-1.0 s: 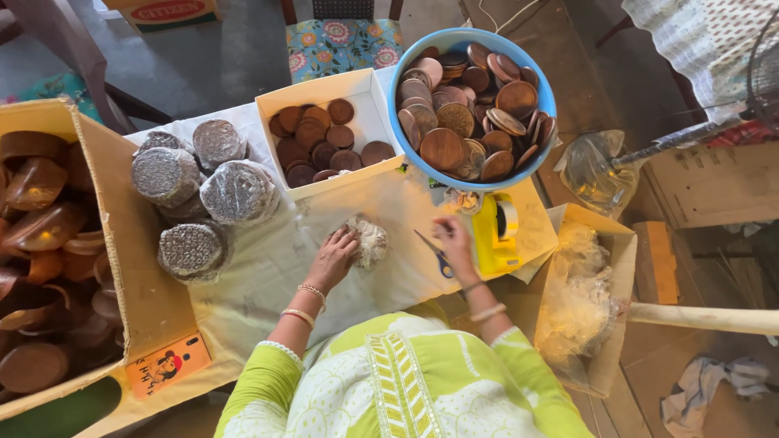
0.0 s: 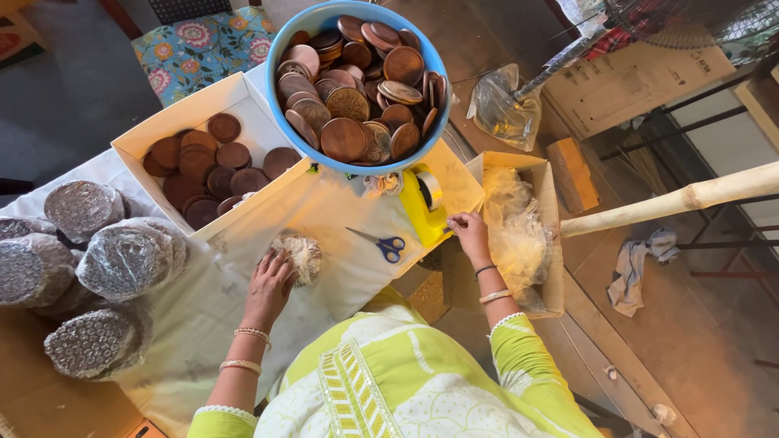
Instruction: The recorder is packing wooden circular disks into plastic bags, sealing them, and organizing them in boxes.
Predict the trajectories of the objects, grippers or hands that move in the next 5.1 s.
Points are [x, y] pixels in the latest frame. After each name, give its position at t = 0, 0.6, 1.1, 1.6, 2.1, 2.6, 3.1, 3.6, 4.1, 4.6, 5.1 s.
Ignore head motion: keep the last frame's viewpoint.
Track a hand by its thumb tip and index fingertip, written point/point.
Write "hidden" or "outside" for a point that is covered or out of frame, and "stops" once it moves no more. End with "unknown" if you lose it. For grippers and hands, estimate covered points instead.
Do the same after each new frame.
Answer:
bubble-wrapped bundle of wooden disks: [297, 257] [294, 258] [291, 260] [290, 260] [292, 260] [292, 260] [290, 265] [288, 267] [294, 265] [268, 267] [243, 297]
left hand: [294, 274]/[292, 263] [292, 276]/[289, 264] [290, 276]/[285, 263] [291, 275]/[288, 263] [293, 275]/[290, 264] [293, 274]/[290, 261] [292, 280]/[289, 268] [292, 285]/[288, 271] [298, 296]/[292, 266] [244, 286]/[247, 266] [232, 309]/[230, 292]
right hand: [450, 220]/[451, 220] [454, 229]/[457, 227] [449, 233]/[450, 233] [451, 234]/[452, 233] [451, 233]/[454, 233] [425, 265]/[426, 261] [306, 256]/[309, 252] [295, 259]/[296, 234] [301, 245]/[297, 236] [287, 226]/[281, 241] [262, 269]/[257, 267]

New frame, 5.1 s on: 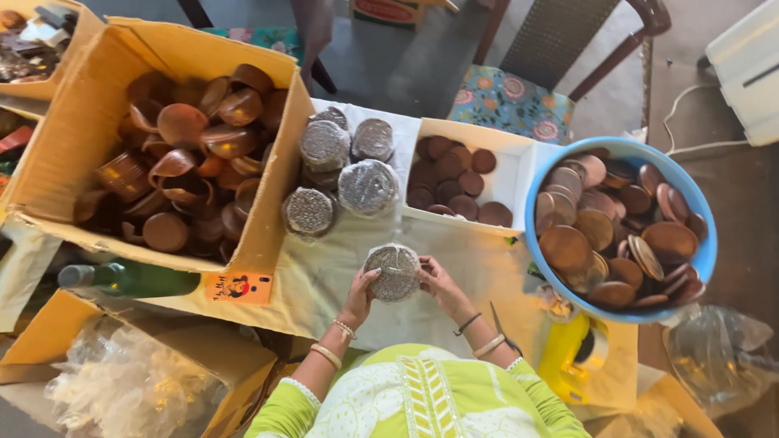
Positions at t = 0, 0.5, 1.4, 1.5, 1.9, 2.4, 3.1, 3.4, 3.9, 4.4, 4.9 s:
bubble-wrapped bundle of wooden disks: [392, 271] [383, 233] [407, 121] [396, 126] [384, 136] stops
left hand: [378, 271]/[384, 258] [339, 258]/[343, 244] [383, 291]/[385, 281] [387, 296]/[385, 279] [388, 295]/[385, 279] [387, 297]/[385, 281] [385, 298]/[383, 282] [383, 300]/[381, 283] [382, 302]/[380, 286] [382, 298]/[381, 285] [265, 205]/[267, 200]
right hand: [418, 267]/[414, 261] [407, 240]/[405, 233] [423, 132]/[428, 129] [413, 135]/[418, 132] [398, 145]/[404, 144] [403, 145]/[415, 136] [429, 178]/[428, 172] [456, 287]/[456, 275] [462, 321]/[462, 308] [460, 321]/[460, 309] [462, 312]/[462, 301]

